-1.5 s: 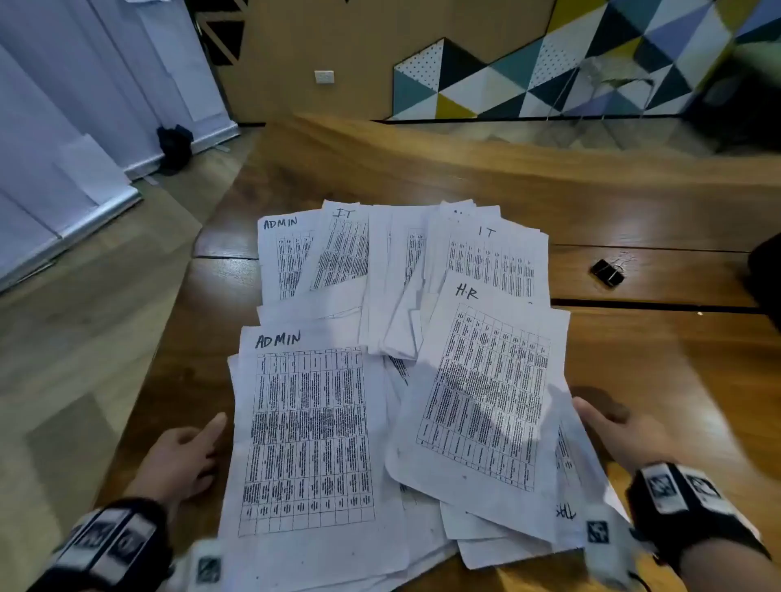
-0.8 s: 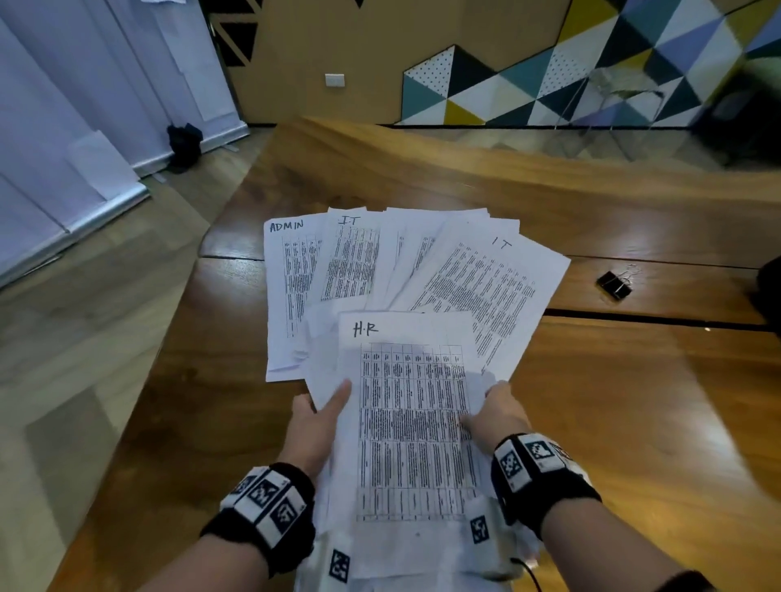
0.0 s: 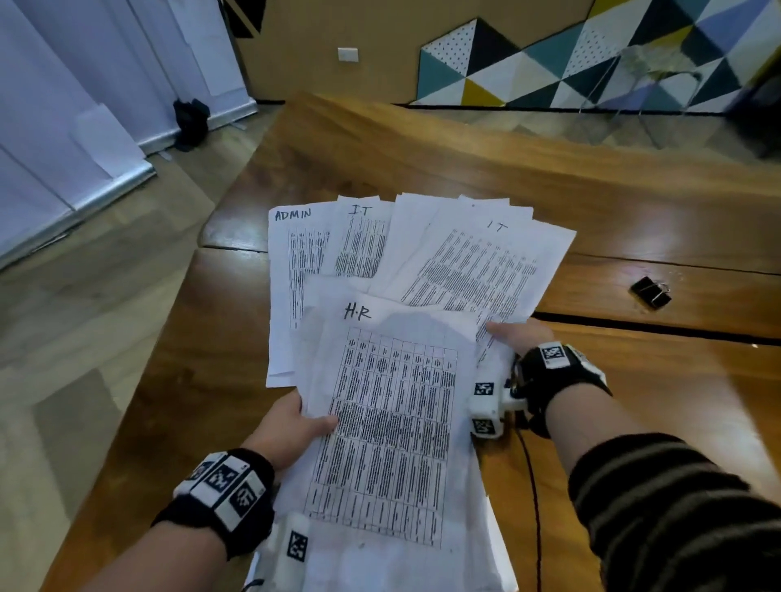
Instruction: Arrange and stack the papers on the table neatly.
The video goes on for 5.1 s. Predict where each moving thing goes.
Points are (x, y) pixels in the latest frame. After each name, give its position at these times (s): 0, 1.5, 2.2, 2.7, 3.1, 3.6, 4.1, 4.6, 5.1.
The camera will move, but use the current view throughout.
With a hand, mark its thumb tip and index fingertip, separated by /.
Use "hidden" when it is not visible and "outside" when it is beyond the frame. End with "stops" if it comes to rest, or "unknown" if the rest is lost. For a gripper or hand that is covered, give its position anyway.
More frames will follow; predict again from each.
stack of printed white papers: (393, 403) (376, 302) (413, 261) (426, 299) (430, 300) (445, 280) (446, 277) (453, 270) (441, 269)
left hand: (336, 420)/(338, 403) (328, 303)/(319, 291) (354, 290)/(340, 270) (371, 287)/(354, 264) (379, 285)/(363, 250) (350, 134)/(338, 175) (328, 145)/(329, 158) (382, 260)/(376, 197) (350, 248)/(339, 199)
right hand: (486, 322)/(505, 330) (437, 310)/(434, 308) (469, 303)/(481, 279) (495, 302)/(511, 249) (502, 325)/(514, 287) (582, 173)/(601, 201) (625, 146)/(633, 178) (542, 267)/(553, 198) (517, 290)/(517, 286)

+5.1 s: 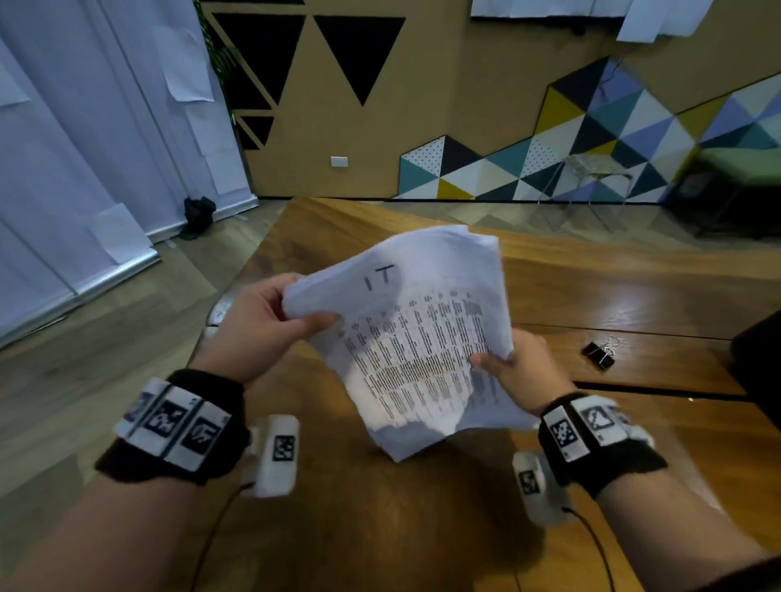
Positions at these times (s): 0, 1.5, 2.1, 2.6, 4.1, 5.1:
stack of printed white papers: (412, 339) (409, 376) (409, 373) (409, 372) (406, 375) (415, 376)
left hand: (342, 326)/(334, 291) (300, 361)/(314, 367) (298, 343)/(307, 359) (326, 370)/(315, 355) (309, 393)/(307, 363) (325, 400)/(322, 368)
right hand: (472, 354)/(473, 351) (501, 362)/(520, 365) (520, 339)/(523, 340) (526, 375)/(532, 373) (494, 394)/(504, 352) (503, 404)/(500, 366)

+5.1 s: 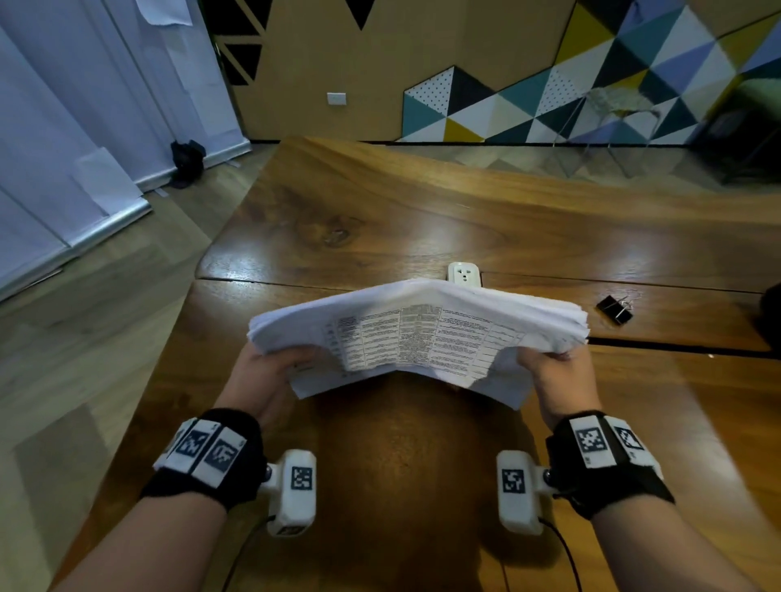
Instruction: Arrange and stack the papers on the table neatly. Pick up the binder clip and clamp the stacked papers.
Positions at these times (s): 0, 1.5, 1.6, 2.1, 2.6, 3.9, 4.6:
stack of printed white papers: (417, 332) (382, 331) (380, 310) (414, 309) (415, 313) (417, 316) (415, 308)
left hand: (319, 359)/(316, 324) (297, 330)/(292, 325) (282, 276)/(291, 260) (370, 280)/(343, 228) (282, 257)/(294, 262) (285, 261)/(280, 266) (308, 281)/(287, 229)
right hand: (513, 362)/(512, 322) (416, 299)/(448, 305) (437, 283)/(456, 306) (484, 301)/(483, 267) (487, 296)/(488, 262) (500, 298)/(497, 259) (485, 283)/(483, 259)

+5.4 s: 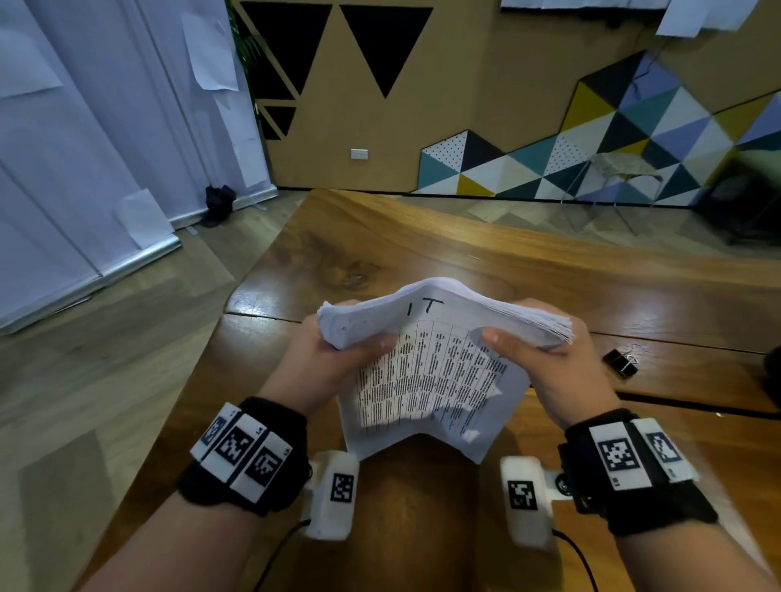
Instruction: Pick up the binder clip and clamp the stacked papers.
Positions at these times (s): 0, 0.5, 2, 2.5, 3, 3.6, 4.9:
stack of printed white papers: (433, 366) (433, 368) (432, 369) (442, 374) (439, 377) (436, 374) (437, 382)
left hand: (393, 344)/(394, 316) (351, 307)/(369, 297) (396, 329)/(389, 309) (395, 315)/(401, 306) (394, 294)/(404, 291) (356, 282)/(360, 290) (449, 290)/(430, 297)
right hand: (485, 336)/(492, 323) (493, 336)/(496, 320) (490, 325)/(504, 327) (526, 306)/(507, 312) (521, 304)/(510, 317) (520, 306)/(508, 320) (507, 306)/(503, 313)

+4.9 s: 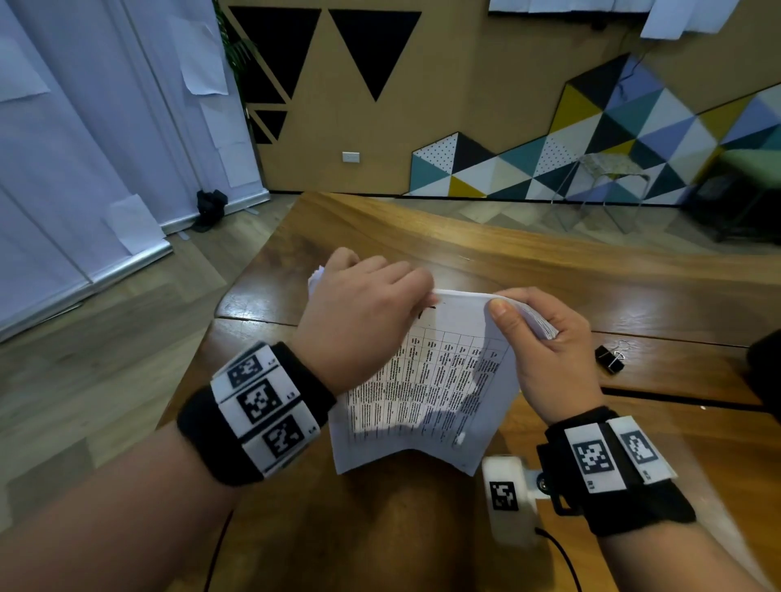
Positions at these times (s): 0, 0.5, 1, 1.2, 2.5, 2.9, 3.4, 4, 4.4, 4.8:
stack of printed white papers: (421, 378) (441, 359) (450, 343) (449, 338) (440, 354) (443, 366) (440, 370) (441, 376) (440, 375) (435, 387)
black binder clip: (609, 359) (609, 359) (609, 359) (609, 359) (542, 261) (472, 225) (453, 263) (467, 286) (463, 283) (462, 279)
left hand: (431, 288)/(414, 296) (428, 259)/(416, 269) (430, 251)/(414, 264) (428, 248)/(414, 262) (428, 258)/(419, 270) (430, 265)/(419, 276) (425, 268)/(421, 272) (430, 271)/(418, 282) (424, 270)/(412, 278) (421, 266)/(409, 276)
right hand: (488, 302)/(483, 310) (504, 283)/(499, 290) (561, 282)/(561, 287) (608, 348)/(617, 362) (551, 272)/(556, 264) (499, 231)/(493, 195) (474, 259)/(462, 233) (456, 271)/(446, 251) (453, 287)/(445, 251) (448, 278)/(441, 242)

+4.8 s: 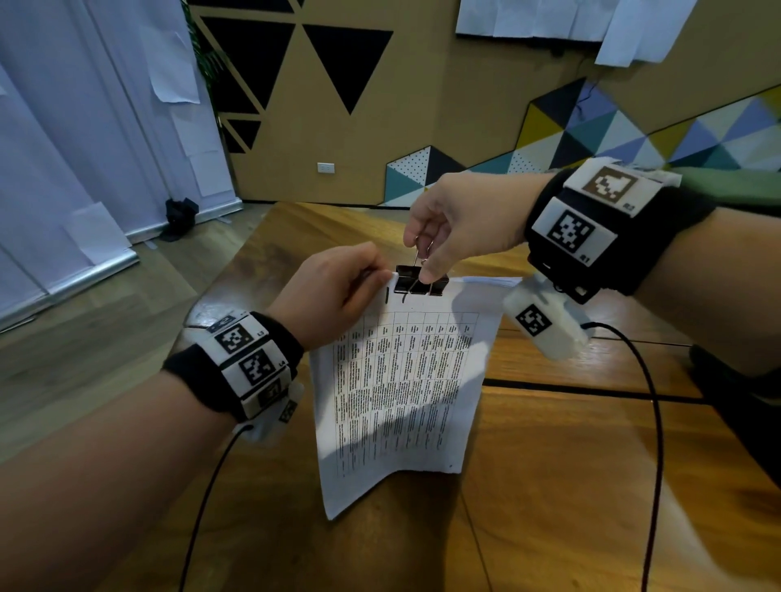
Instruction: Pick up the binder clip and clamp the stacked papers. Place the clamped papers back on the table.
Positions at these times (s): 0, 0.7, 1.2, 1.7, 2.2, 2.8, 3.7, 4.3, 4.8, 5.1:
stack of printed white papers: (403, 385) (398, 372) (393, 371) (395, 380) (404, 407) (401, 404) (401, 387) (346, 424) (338, 391) (345, 424)
black binder clip: (421, 281) (422, 277) (408, 281) (409, 283) (413, 292) (418, 303) (418, 296) (347, 300) (338, 288) (353, 331)
left hand: (388, 271)/(377, 280) (346, 299)/(351, 291) (339, 306)/(343, 299) (407, 294)/(412, 265) (408, 292)/(405, 279) (407, 298)/(410, 289) (386, 307)/(376, 300) (303, 297)/(305, 294) (295, 328)/(301, 327) (291, 395)/(296, 392)
right hand: (412, 281)/(406, 249) (416, 260)/(416, 248) (390, 276)/(403, 258) (397, 303)/(392, 261) (405, 361)/(404, 279) (394, 334)/(412, 301) (411, 335)/(417, 298) (402, 326)/(394, 326) (378, 379)/(376, 372) (401, 407)/(397, 406)

